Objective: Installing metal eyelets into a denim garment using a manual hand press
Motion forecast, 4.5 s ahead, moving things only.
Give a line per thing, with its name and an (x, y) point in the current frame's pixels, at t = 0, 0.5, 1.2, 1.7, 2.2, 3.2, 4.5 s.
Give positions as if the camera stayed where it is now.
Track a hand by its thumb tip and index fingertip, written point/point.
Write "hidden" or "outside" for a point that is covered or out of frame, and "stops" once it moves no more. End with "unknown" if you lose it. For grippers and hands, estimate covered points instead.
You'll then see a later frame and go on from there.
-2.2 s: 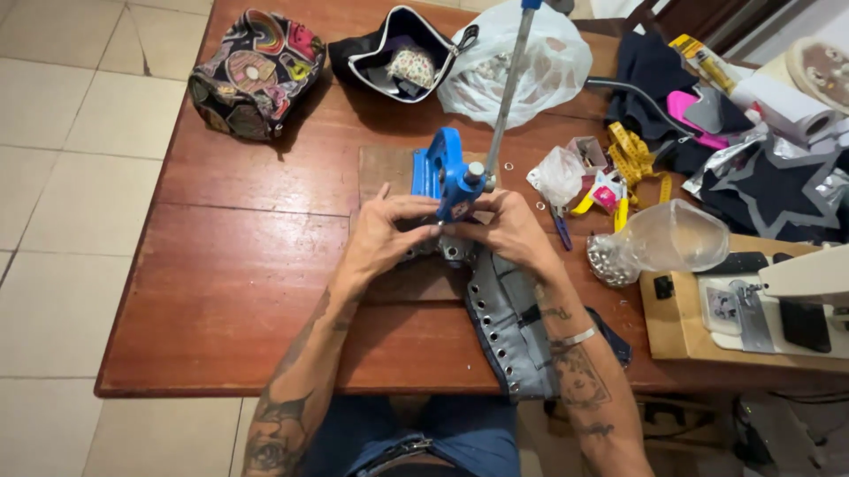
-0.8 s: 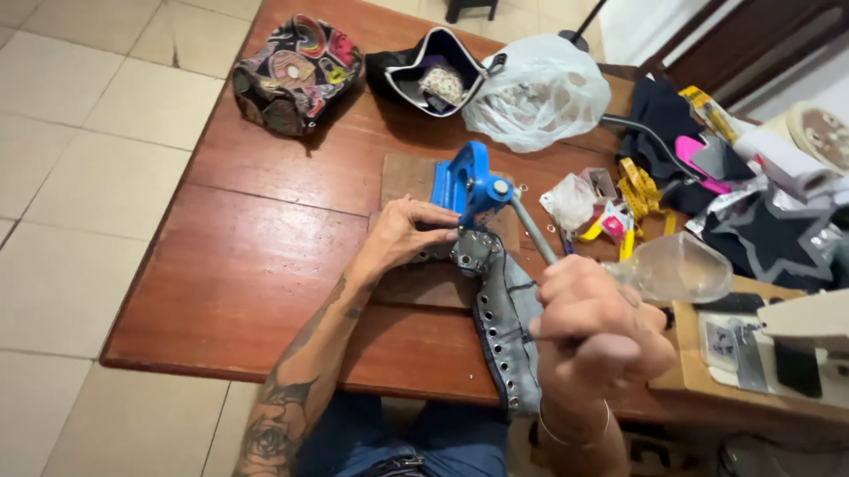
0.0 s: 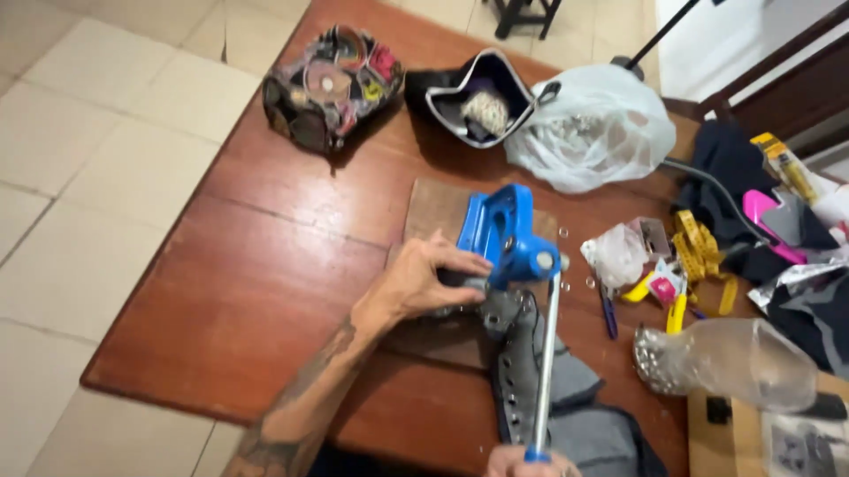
denim garment with eyelets: (524, 355) (524, 352) (539, 372) (545, 384) (518, 430) (498, 430) (465, 466)
metal lever of the blue hand press: (554, 370) (556, 364) (591, 222) stops
purple-handled thread snips: (608, 310) (608, 310) (608, 310) (608, 310) (608, 310) (609, 308) (472, 393)
left hand: (480, 297)/(488, 272) (474, 289)/(484, 265) (462, 288)/(471, 225) (445, 276)/(440, 248) (420, 365)/(409, 330) (413, 378)/(396, 346) (413, 409)/(427, 390)

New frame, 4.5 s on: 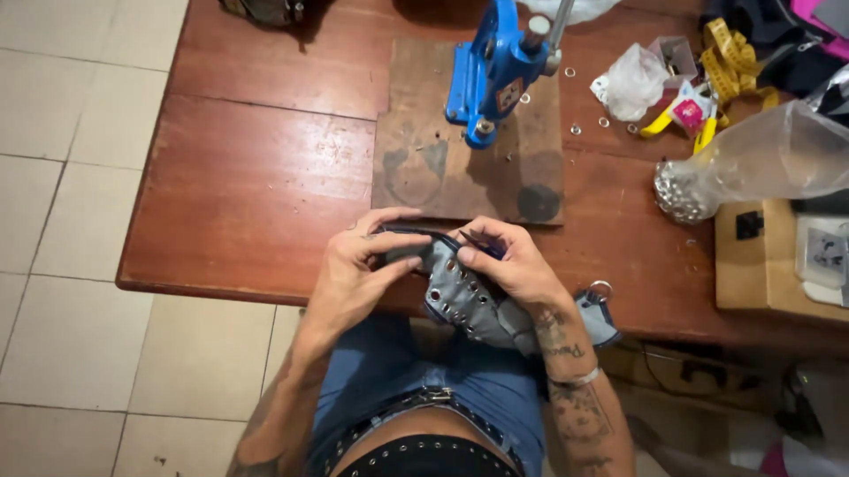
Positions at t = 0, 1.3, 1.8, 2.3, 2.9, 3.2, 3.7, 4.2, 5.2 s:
denim garment with eyelets: (484, 305) (494, 315) (503, 320) (514, 294) (540, 189) (534, 233) (525, 222) (536, 233) (541, 206)
purple-handled thread snips: (486, 246) (517, 271) (584, 295) hidden hidden hidden (470, 276) (488, 299) (502, 254)
left hand: (425, 262)/(433, 239) (477, 260)/(475, 257) (482, 282)/(475, 275) (505, 239)/(506, 198) (308, 215)/(286, 179) (366, 271)/(359, 244) (381, 277)/(383, 265) (397, 272)/(400, 256) (410, 279)/(395, 231)
right hand: (454, 252)/(454, 243) (481, 272)/(479, 250) (541, 285)/(523, 269) (543, 367)/(535, 356) (794, 151)/(795, 154) (689, 197)/(666, 187) (462, 282)/(469, 243) (466, 298)/(487, 257) (503, 265)/(488, 225)

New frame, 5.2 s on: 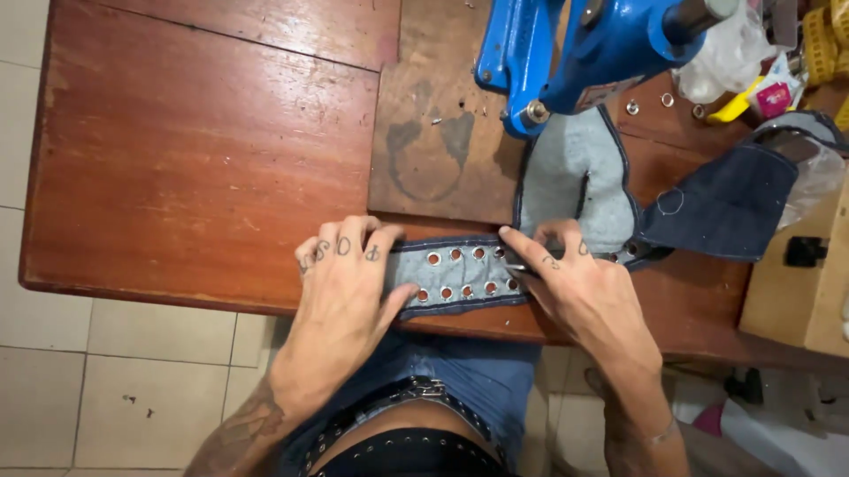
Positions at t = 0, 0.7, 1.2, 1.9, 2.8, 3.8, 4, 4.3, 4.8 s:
denim garment with eyelets: (584, 219) (583, 261) (565, 239) (575, 265) (566, 242) (569, 251) stops
purple-handled thread snips: (525, 269) hidden hidden (515, 295) (466, 276) (443, 273) stops
left hand: (414, 290)/(398, 233) (403, 342)/(409, 327) (341, 249)/(349, 234) (407, 281)/(403, 269) (413, 275)/(408, 259) (414, 272)/(411, 270) stops
right hand: (522, 276)/(511, 227) (527, 302)/(520, 302) (521, 319)/(516, 275) (496, 284)/(485, 257) (459, 285)/(464, 262) (443, 288)/(445, 266) (440, 285)/(443, 262) stops

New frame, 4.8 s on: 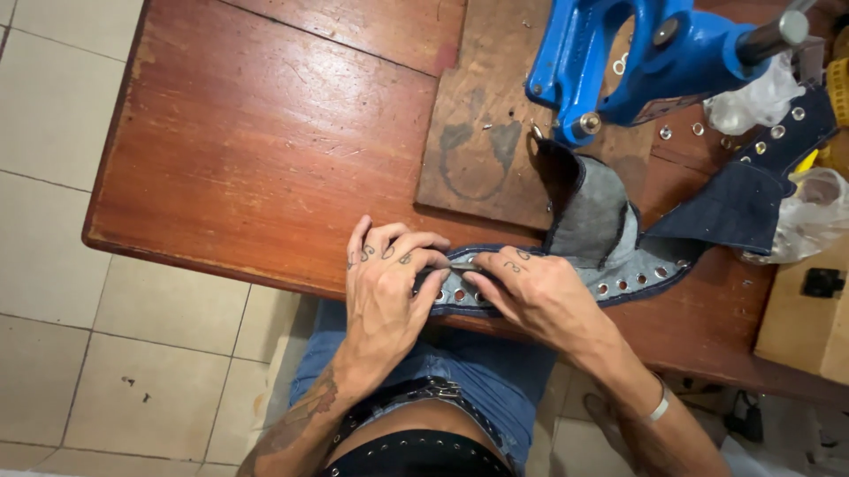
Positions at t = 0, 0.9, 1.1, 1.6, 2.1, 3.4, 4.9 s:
purple-handled thread snips: (472, 269) (485, 283) (486, 282) (496, 287) (484, 291) (501, 298) (503, 303)
left hand: (449, 270)/(447, 268) (453, 274)/(452, 273) (452, 274)/(451, 273) (453, 275)/(452, 275) (454, 278)/(454, 276) (433, 263)/(420, 229) (464, 291)/(434, 254)
right hand: (473, 277)/(471, 262) (475, 289)/(477, 272) (476, 289)/(475, 273) (481, 291)/(485, 273) (472, 293)/(475, 280) (480, 289)/(484, 279) (497, 309)/(496, 287)

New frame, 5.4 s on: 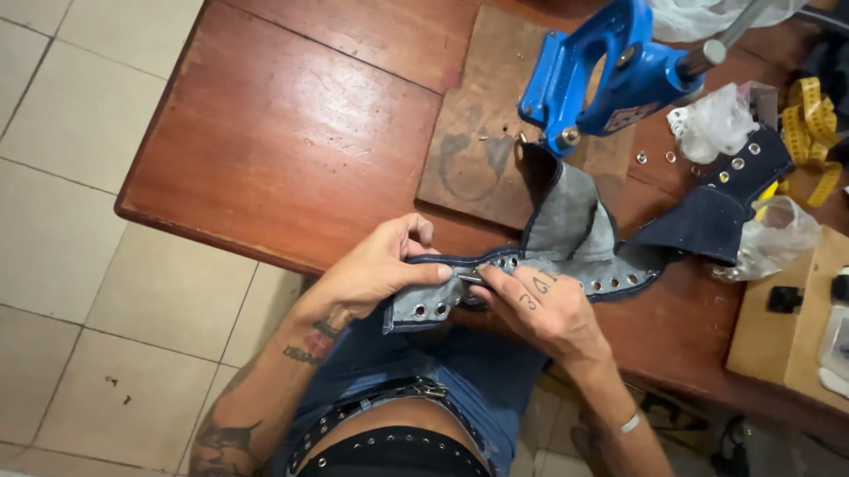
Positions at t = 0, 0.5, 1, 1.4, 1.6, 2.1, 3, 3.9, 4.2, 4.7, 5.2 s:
purple-handled thread snips: (475, 278) (478, 283) (483, 287) (478, 286) (478, 289) (486, 295) (496, 295) (511, 305) (504, 308) stops
left hand: (450, 277)/(428, 244) (451, 281)/(433, 245) (454, 282)/(435, 250) (453, 280)/(433, 248) (459, 283)/(440, 248) (458, 290)/(441, 254) (469, 290)/(449, 256) (462, 294)/(439, 260) (465, 298)/(444, 262) (466, 296)/(449, 259) (468, 297)/(451, 260)
right hand: (482, 285)/(478, 268) (489, 289)/(480, 267) (492, 292)/(482, 270) (489, 293)/(479, 274) (492, 296)/(481, 279) (495, 301)/(483, 280) (491, 305)/(493, 281) (512, 311)/(512, 287) (514, 316)/(509, 292) (520, 321)/(502, 298) (515, 318)/(510, 296)

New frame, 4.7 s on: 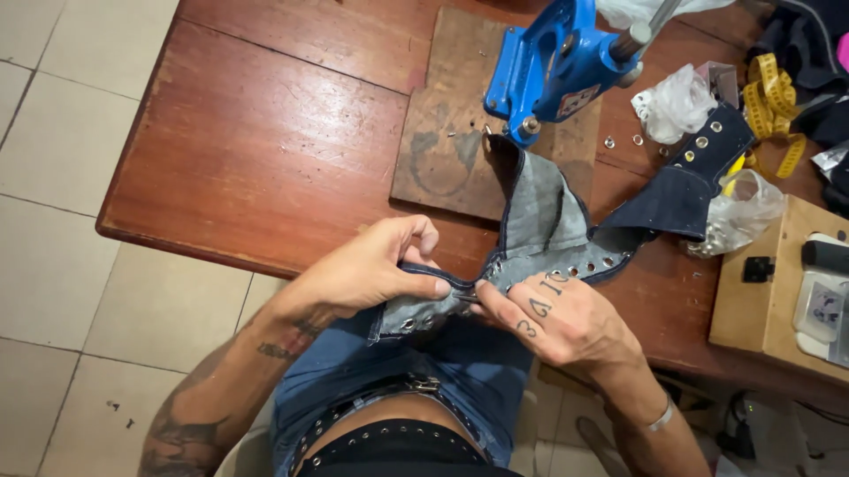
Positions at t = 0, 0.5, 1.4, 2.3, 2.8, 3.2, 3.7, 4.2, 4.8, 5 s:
denim garment with eyelets: (550, 252) (552, 252) (549, 250) (537, 255) (555, 248) (591, 256) (621, 262) (626, 243) (608, 223) (606, 219)
purple-handled thread snips: (471, 298) (478, 301) (655, 286) stops
small metal eyelet: hidden hidden hidden hidden (742, 220) (800, 235) (529, 124) stops
left hand: (445, 289)/(427, 255) (448, 291)/(429, 256) (426, 235)/(415, 223) (415, 240)/(405, 227) (443, 235)/(445, 196) (532, 245)/(555, 203) (469, 256)/(481, 239) (470, 258)/(486, 243) (448, 168)/(430, 166) (480, 206)/(473, 193)
right hand: (490, 307)/(472, 286) (487, 305)/(480, 283) (707, 261)/(721, 245) (728, 213)/(724, 219) (740, 223)/(749, 214) (789, 231)/(820, 223) (521, 134)/(548, 123) (505, 204)/(515, 180) (518, 197)/(508, 207) (512, 200)/(506, 210)

